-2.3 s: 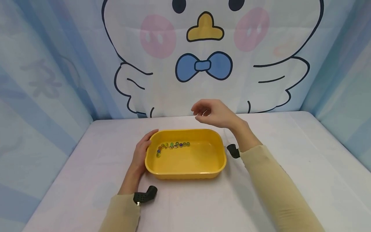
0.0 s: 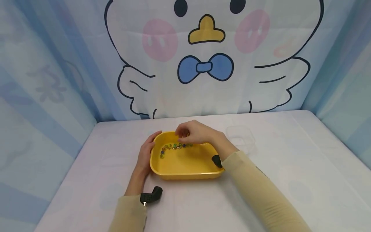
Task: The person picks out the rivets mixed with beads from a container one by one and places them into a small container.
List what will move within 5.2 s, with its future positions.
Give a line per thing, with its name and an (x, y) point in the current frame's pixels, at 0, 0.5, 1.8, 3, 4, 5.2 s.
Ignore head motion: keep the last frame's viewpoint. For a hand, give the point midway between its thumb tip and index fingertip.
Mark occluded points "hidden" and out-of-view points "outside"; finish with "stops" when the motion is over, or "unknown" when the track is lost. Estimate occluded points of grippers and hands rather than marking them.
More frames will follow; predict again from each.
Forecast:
small silver rivet: hidden hidden hidden hidden (176, 153) (177, 137)
right hand: (179, 138) (180, 141) (180, 149) (180, 154) (182, 153) (181, 139)

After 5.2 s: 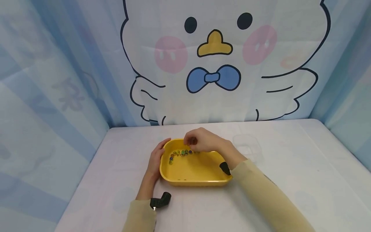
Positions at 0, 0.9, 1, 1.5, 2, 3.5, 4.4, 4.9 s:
small silver rivet: (185, 144) (202, 135) (204, 134) (218, 133) (227, 136) (237, 148) stops
right hand: (189, 146) (203, 135) (206, 134) (220, 133) (228, 135) (239, 140) (237, 138) (231, 136)

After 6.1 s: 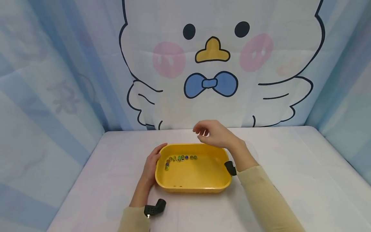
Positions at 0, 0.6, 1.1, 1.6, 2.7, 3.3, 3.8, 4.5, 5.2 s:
right hand: (197, 135) (190, 139) (185, 146) (182, 151) (183, 158) (183, 160) (183, 163) (183, 165) (183, 167)

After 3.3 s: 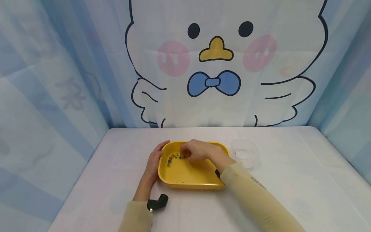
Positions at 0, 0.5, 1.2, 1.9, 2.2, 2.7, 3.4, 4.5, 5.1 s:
small silver rivet: hidden hidden hidden (182, 164) (181, 162) (181, 159) (182, 155) (195, 144) (213, 141)
right hand: (186, 157) (185, 161) (186, 162) (185, 164) (184, 162) (184, 160) (185, 155) (197, 146) (213, 142)

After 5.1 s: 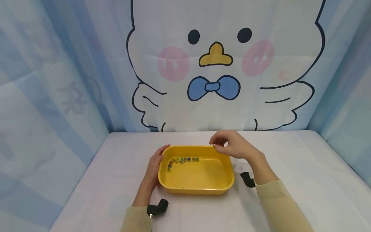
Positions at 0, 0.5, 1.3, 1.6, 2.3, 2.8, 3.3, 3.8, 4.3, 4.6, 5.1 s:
small silver rivet: (213, 145) (228, 146) (237, 147) (241, 167) stops
right hand: (213, 146) (229, 147) (238, 148) (237, 147) (234, 144) (224, 139) (219, 139) (211, 140) (207, 140) (204, 139) (199, 139)

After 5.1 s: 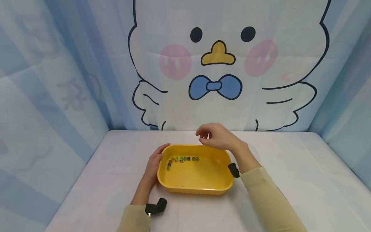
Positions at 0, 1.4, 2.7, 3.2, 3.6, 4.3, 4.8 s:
right hand: (199, 139) (185, 146) (183, 160) (184, 162) (182, 164) (181, 168) (181, 169)

